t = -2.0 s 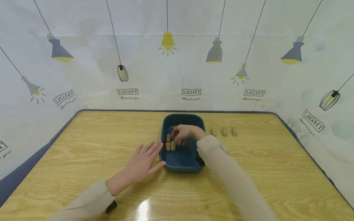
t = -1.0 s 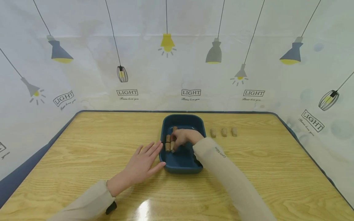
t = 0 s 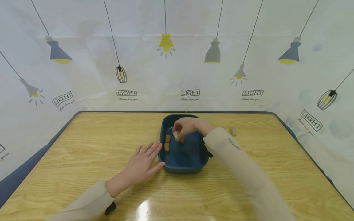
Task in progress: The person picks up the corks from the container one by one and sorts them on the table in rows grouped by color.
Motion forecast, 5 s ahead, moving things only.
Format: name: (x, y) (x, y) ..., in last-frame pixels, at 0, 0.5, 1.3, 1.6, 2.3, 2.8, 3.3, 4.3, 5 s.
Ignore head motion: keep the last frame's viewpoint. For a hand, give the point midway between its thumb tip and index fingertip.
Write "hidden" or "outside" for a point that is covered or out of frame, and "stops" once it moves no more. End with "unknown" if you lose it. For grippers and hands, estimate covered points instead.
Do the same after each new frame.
light beige cork: (176, 135) (187, 132) (217, 132) (227, 134) (238, 139) (242, 136) (245, 133) stops
right hand: (176, 135) (186, 131) (214, 130) (223, 132) (235, 136) (239, 133) (242, 130) (241, 130) (241, 125)

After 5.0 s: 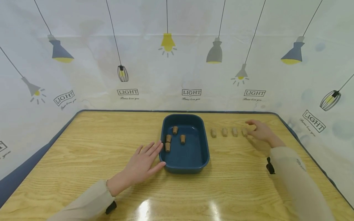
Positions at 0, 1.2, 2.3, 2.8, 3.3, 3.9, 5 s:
brown cork: (175, 130) (175, 130) (175, 130) (175, 130) (175, 130) (175, 130) (179, 124)
right hand: (243, 126) (194, 109) (172, 121) (174, 125) (175, 128) (175, 130) (179, 123)

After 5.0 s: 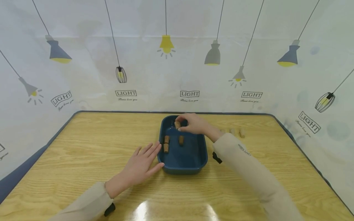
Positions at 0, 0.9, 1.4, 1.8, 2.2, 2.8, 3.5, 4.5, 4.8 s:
brown cork: (178, 125) (197, 131) (209, 134) (213, 141) (214, 146) stops
right hand: (177, 124) (196, 131) (207, 133) (212, 139) (213, 143) (212, 145) (212, 143) (178, 118) (172, 121)

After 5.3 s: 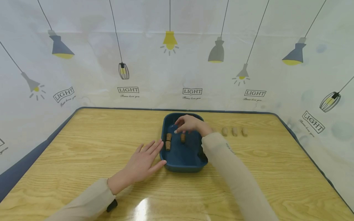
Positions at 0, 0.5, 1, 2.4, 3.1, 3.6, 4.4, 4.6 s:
brown cork: (183, 138) (183, 138) (182, 138) (181, 126) (189, 132) (202, 135) (226, 144) (229, 145)
right hand: (176, 127) (179, 136) (181, 138) (179, 126) (187, 132) (199, 135) (223, 142) (225, 144)

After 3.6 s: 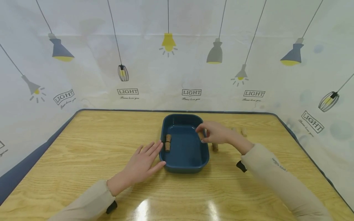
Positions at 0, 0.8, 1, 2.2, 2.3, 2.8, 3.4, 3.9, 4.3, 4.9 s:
brown cork: (201, 136) (226, 144) stops
right hand: (198, 135) (222, 143) (224, 144) (224, 144) (224, 144) (224, 144) (218, 131) (195, 120) (178, 119) (166, 123)

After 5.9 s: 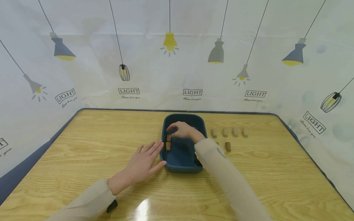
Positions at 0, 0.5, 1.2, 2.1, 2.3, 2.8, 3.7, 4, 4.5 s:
brown cork: (169, 139) (169, 139) (170, 137) (172, 127) (172, 126) (180, 126) (199, 135) (208, 136) (224, 136)
right hand: (169, 132) (170, 136) (170, 136) (172, 127) (171, 125) (178, 125) (196, 134) (205, 135) (220, 135)

